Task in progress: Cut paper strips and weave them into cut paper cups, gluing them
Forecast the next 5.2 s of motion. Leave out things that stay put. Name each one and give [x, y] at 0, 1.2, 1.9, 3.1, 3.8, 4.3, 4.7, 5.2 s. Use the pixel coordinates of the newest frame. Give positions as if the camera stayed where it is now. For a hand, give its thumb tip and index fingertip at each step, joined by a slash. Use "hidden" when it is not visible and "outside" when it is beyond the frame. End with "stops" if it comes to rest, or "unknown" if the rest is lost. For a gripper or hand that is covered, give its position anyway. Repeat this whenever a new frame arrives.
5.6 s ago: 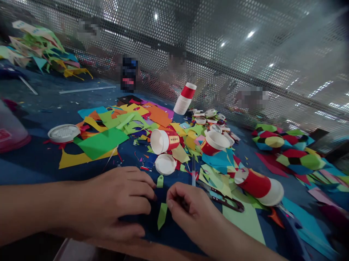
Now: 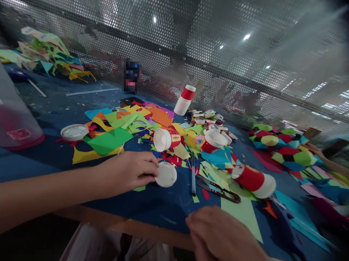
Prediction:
white cut paper cup base: [166, 175] [162, 187] [162, 187] [162, 190] stops
pointed green paper strip: hidden [168, 194] [168, 205] hidden [165, 200] stops
blue paper piece with green tab: hidden [162, 182] [163, 192] [161, 188] stops
left hand: [154, 176]/[158, 180] [158, 169]/[163, 168] [161, 180]/[166, 176] [155, 203]/[179, 173] [152, 202]/[178, 173] stops
right hand: [203, 223]/[188, 227] [161, 217]/[161, 197] [166, 226]/[162, 210] [155, 229]/[160, 203] [178, 214]/[192, 189] [162, 244]/[183, 186] [159, 233]/[184, 188] [156, 229]/[176, 186]

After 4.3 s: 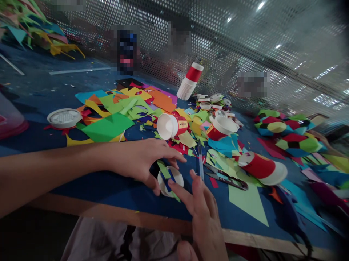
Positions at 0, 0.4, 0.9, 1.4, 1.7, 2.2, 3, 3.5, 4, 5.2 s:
white cut paper cup base: [170, 181] [170, 181] [170, 182] [169, 182] [170, 182] [170, 183] [170, 188] [174, 194] [172, 192] [175, 204]
pointed green paper strip: [174, 195] [176, 194] [176, 195] [173, 193] [175, 195] [173, 195] [178, 200] [185, 206] [183, 203] [184, 217]
blue paper piece with green tab: [167, 175] [168, 179] [167, 177] [165, 175] [166, 178] [166, 179] [168, 184] [172, 190] [170, 189] [172, 200]
left hand: [159, 196]/[186, 163] [158, 197]/[186, 163] [159, 196]/[185, 163] [161, 196]/[185, 164] [161, 195]/[186, 165] [159, 196]/[184, 166] [160, 207]/[186, 171] [164, 203]/[189, 182] [163, 197]/[185, 183] [165, 223]/[188, 184]
right hand: [177, 242]/[198, 179] [171, 227]/[200, 181] [166, 222]/[189, 179] [161, 221]/[179, 175] [162, 229]/[187, 177] [180, 237]/[195, 172] [182, 211]/[185, 205] [193, 214]/[189, 219] [199, 214]/[194, 227] [189, 219]/[182, 222]

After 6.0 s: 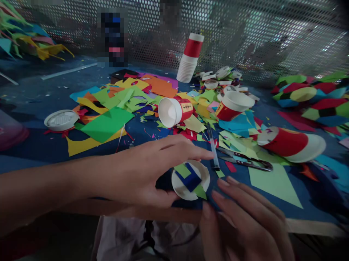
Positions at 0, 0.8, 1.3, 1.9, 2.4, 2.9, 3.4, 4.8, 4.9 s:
white cut paper cup base: [191, 180] [177, 185] hidden hidden [181, 180] [178, 185] [181, 172] [171, 139] [171, 136]
black thread snips: [246, 160] [246, 160] [246, 160] [246, 160] [246, 160] [246, 160] [246, 160] [298, 147] [264, 149]
pointed green paper strip: [200, 192] hidden hidden hidden [198, 173] [245, 176] [303, 180] hidden hidden
blue paper piece with green tab: [188, 176] hidden hidden hidden [188, 176] [226, 178] [265, 180] hidden hidden
left hand: [176, 192]/[218, 162] [192, 213]/[234, 157] [191, 210]/[221, 157] [189, 209]/[220, 157] [182, 198]/[230, 128] [179, 197]/[215, 103] [175, 186]/[207, 110] [168, 149]/[182, 115] [169, 146]/[176, 110]

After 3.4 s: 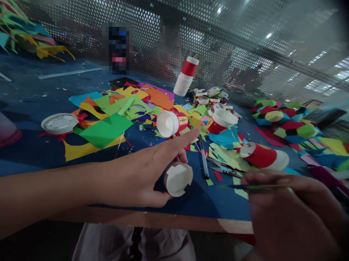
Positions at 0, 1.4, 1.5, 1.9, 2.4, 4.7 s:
white cut paper cup base: [178, 179] [169, 148] [169, 146] [167, 144] [168, 143] [186, 167]
black thread snips: [227, 170] [269, 162] [245, 162] [203, 151] [205, 154] outside
left hand: [171, 193]/[202, 129] [166, 158]/[179, 128] [167, 155]/[174, 123] [166, 152]/[171, 123] [167, 151]/[170, 121] [187, 174]/[186, 169]
right hand: [264, 184]/[271, 184] [262, 128]/[253, 147] [235, 129]/[234, 138] [200, 146]/[201, 139] [205, 157]/[201, 152] outside

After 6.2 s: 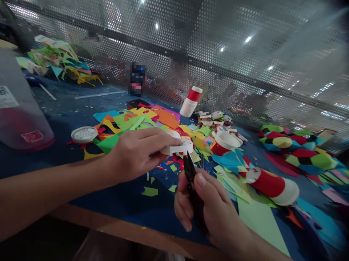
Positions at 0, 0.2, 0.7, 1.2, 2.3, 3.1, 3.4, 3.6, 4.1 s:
black thread snips: [194, 190] [194, 190] [195, 195] [194, 199] [196, 201] [194, 192] stops
left hand: [169, 147]/[183, 145] [169, 147]/[183, 144] [173, 149]/[181, 145] [170, 148]/[182, 145] [171, 152]/[182, 147] [169, 147]/[185, 150] [173, 152]/[185, 149] [172, 150]/[186, 150] [174, 153]/[184, 149]
right hand: [190, 168]/[180, 191] [191, 171]/[180, 192] [188, 179]/[181, 189] [191, 179]/[173, 192] [192, 177]/[169, 191] [194, 170]/[175, 178] [193, 175]/[179, 190] [191, 175]/[178, 189] [191, 174]/[182, 191]

